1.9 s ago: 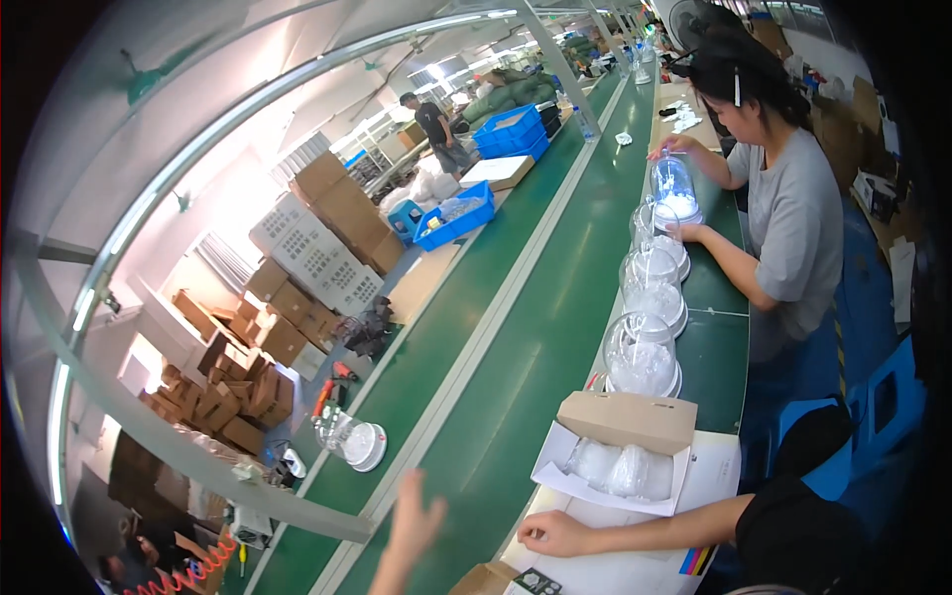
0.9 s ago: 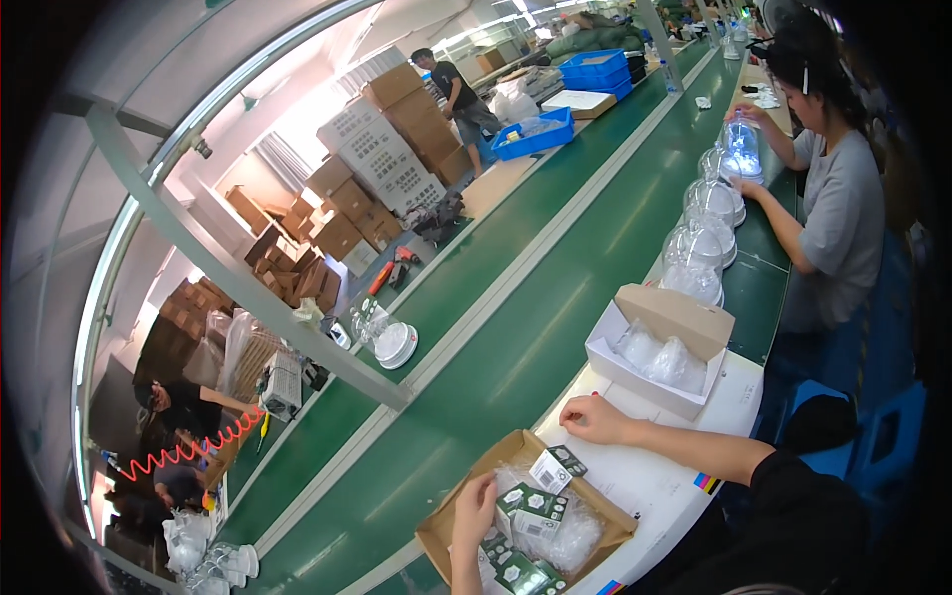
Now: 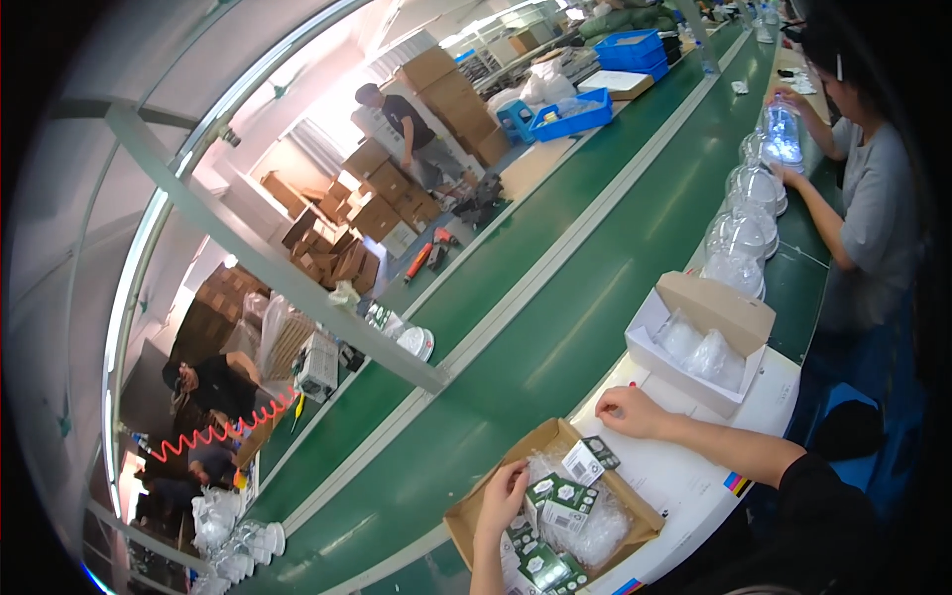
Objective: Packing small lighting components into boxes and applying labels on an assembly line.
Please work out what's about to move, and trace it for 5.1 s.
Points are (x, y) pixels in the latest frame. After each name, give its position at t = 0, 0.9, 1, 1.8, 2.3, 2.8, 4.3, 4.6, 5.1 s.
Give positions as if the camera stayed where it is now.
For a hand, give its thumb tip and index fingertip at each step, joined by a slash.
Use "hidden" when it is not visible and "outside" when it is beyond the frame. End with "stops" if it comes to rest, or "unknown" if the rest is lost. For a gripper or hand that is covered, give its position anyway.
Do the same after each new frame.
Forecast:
left hand: (526, 475)/(525, 463) (522, 478)/(522, 466) (523, 478)/(523, 467) (528, 476)/(527, 465) (531, 473)/(528, 461) (513, 482)/(505, 469) (541, 562)/(527, 561) (535, 568)/(519, 564) (550, 586)/(500, 565)
right hand: (604, 417)/(601, 414) (602, 419)/(600, 417) (603, 419)/(601, 417) (606, 419)/(606, 416) (610, 412)/(609, 411) (611, 408)/(611, 407) (611, 400)/(610, 400) (618, 400)/(617, 401) (619, 409)/(617, 410)

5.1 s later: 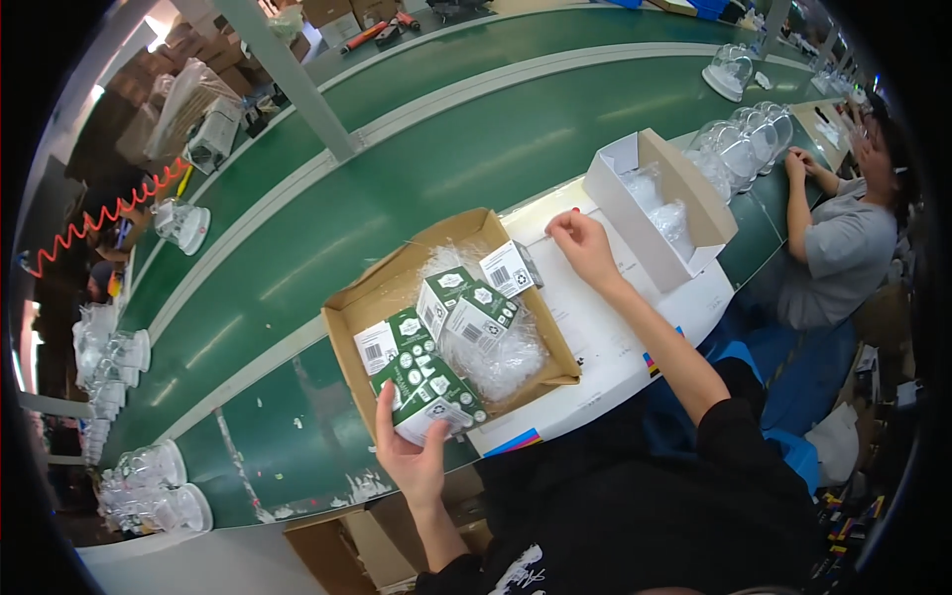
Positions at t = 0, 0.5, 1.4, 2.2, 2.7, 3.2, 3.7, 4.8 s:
green and white barcode hang tag: (437, 411) (445, 399) (499, 398) (524, 420) (536, 420) hidden hidden (518, 427)
left hand: (449, 419)/(390, 381) (467, 418)/(457, 415) (477, 405)/(470, 396) (512, 403)/(508, 391) (521, 390)/(521, 383) (502, 385)/(504, 370) (490, 367)/(490, 356) (504, 397)/(501, 384)
right hand: (555, 232)/(552, 232) (548, 336)/(547, 323) (547, 336)/(554, 334) (593, 375)/(588, 371) (587, 377)/(585, 371) (566, 381)/(565, 376) (562, 360)/(559, 353) (784, 453)/(792, 443)

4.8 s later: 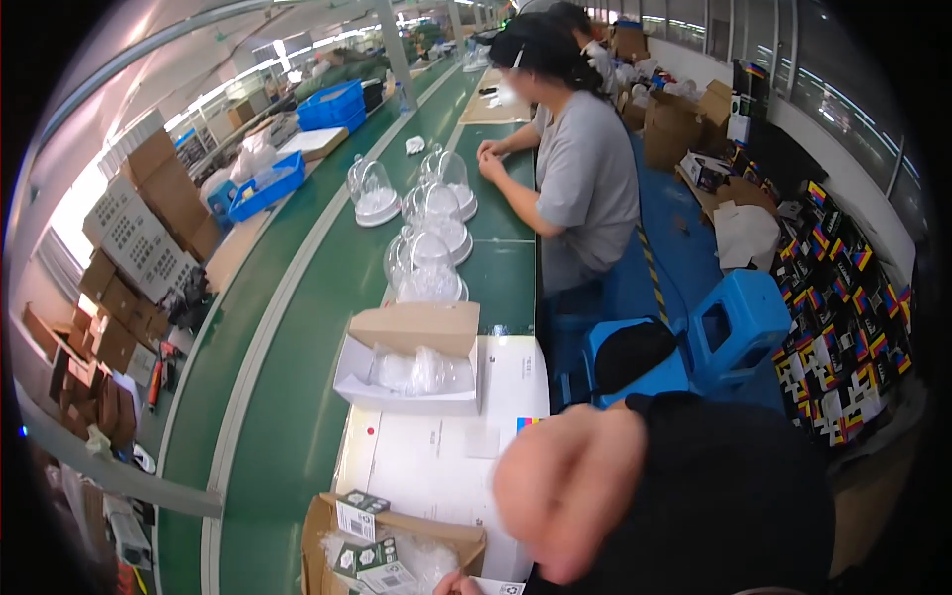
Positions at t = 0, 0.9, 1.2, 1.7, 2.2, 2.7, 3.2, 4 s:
green and white barcode hang tag: (500, 588) (511, 582) (501, 589) (488, 584) (493, 581) (497, 580) (499, 579) (480, 572)
left hand: (467, 583)/(456, 578) (479, 578)/(471, 570) (472, 586)/(461, 577) (475, 582)/(463, 578) (479, 580)/(468, 576) (484, 577)/(472, 573) (487, 574)/(477, 574) (486, 586)/(478, 589)
right hand: (556, 560)/(539, 562) outside (622, 558)/(605, 561) (488, 548)/(482, 547) (485, 558)/(483, 560) (488, 561)/(486, 563) (494, 560)/(488, 560) (498, 551)/(485, 562)

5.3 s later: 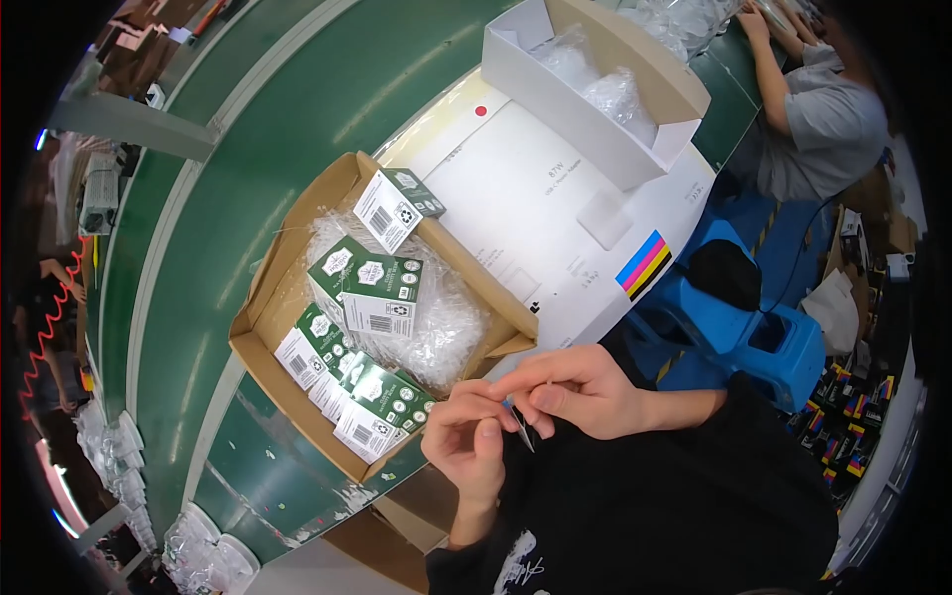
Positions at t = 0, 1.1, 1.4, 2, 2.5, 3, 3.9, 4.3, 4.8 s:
green and white barcode hang tag: (519, 422) (525, 426) (528, 427) (528, 409) (524, 353) (525, 352) (528, 342) hidden hidden
left hand: (493, 422)/(485, 408) (512, 409)/(507, 401) (516, 410)/(509, 402) (517, 406)/(510, 397) (531, 399)/(522, 390) (536, 397)/(524, 392) (519, 389)/(514, 387) (504, 389)/(506, 377) (488, 371)/(489, 362)
right hand: (536, 395)/(491, 389) (557, 380)/(518, 400) (558, 379)/(517, 398) (557, 369)/(544, 362) (545, 391)/(537, 384) (539, 395)/(536, 391) (532, 398)/(528, 392) (525, 394)/(520, 387) (516, 386)/(513, 375)

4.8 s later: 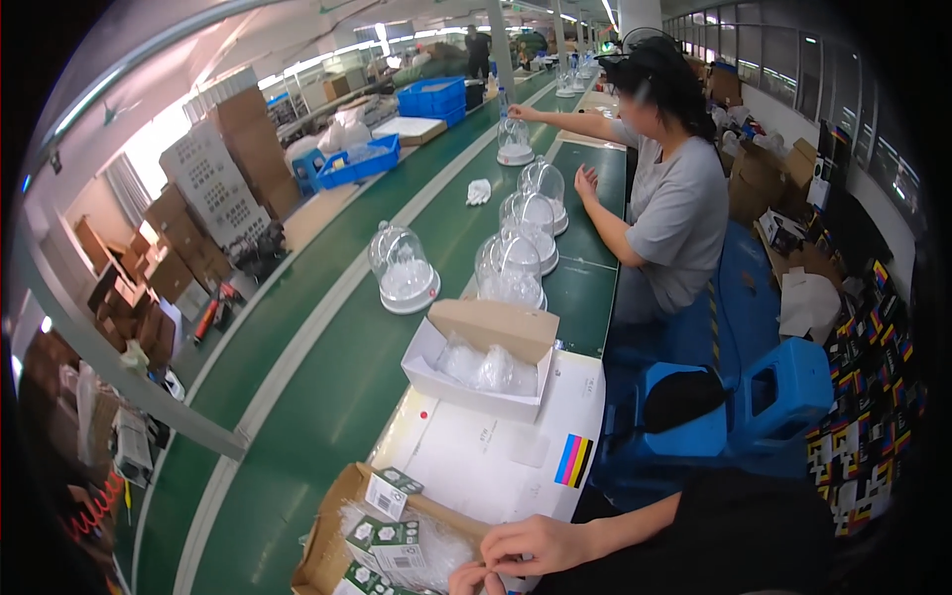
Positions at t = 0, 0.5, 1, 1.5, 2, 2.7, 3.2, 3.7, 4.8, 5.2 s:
green and white barcode hang tag: hidden hidden (497, 556) (458, 519) (446, 468) (352, 284) (345, 278) (334, 289) (325, 316) (290, 332)
clear dome lamp with white base: (402, 269) (402, 269) (402, 269) (402, 269) (402, 269) (402, 269) (402, 269) (402, 269) (355, 335) (319, 353)
left hand: (490, 573)/(488, 567) (484, 565)/(481, 558) (474, 570)/(469, 556) (463, 550)/(432, 524) (435, 474)/(429, 444) (342, 280)/(337, 267) (342, 274)/(340, 265) (337, 285)/(331, 272) (326, 294)/(328, 288) (283, 317)/(292, 303)
right hand: (501, 570)/(498, 565) (494, 561)/(486, 557) (495, 555)/(491, 552) (460, 499)/(460, 499) (428, 430)/(428, 435) (361, 254)/(365, 254) (355, 267)/(359, 270) (349, 280)/(357, 281) (390, 249)/(408, 241) (419, 514)/(409, 506)

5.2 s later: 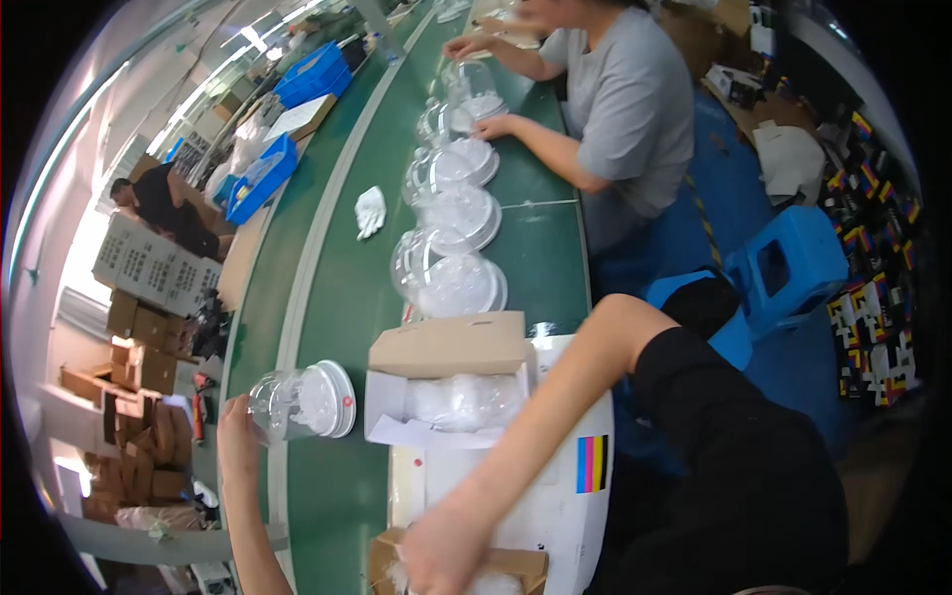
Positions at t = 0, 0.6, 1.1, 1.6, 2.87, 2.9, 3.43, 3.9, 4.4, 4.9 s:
green and white barcode hang tag: (259, 424) (211, 466) (206, 448) hidden hidden hidden hidden hidden hidden hidden
clear dome lamp with white base: (303, 403) (225, 442) (233, 456) outside stops
left hand: (245, 414)/(246, 395) (194, 454)/(190, 451) (205, 451)/(192, 445) (329, 495)/(296, 466) outside outside outside outside outside outside
right hand: (445, 582)/(433, 579) (536, 552)/(521, 555) (534, 540)/(524, 541) (525, 522)/(516, 524) (512, 529)/(501, 531) (506, 540)/(495, 541) (496, 567)/(493, 564) (491, 561)/(485, 563) (518, 578)/(515, 581) (557, 583)/(553, 583)

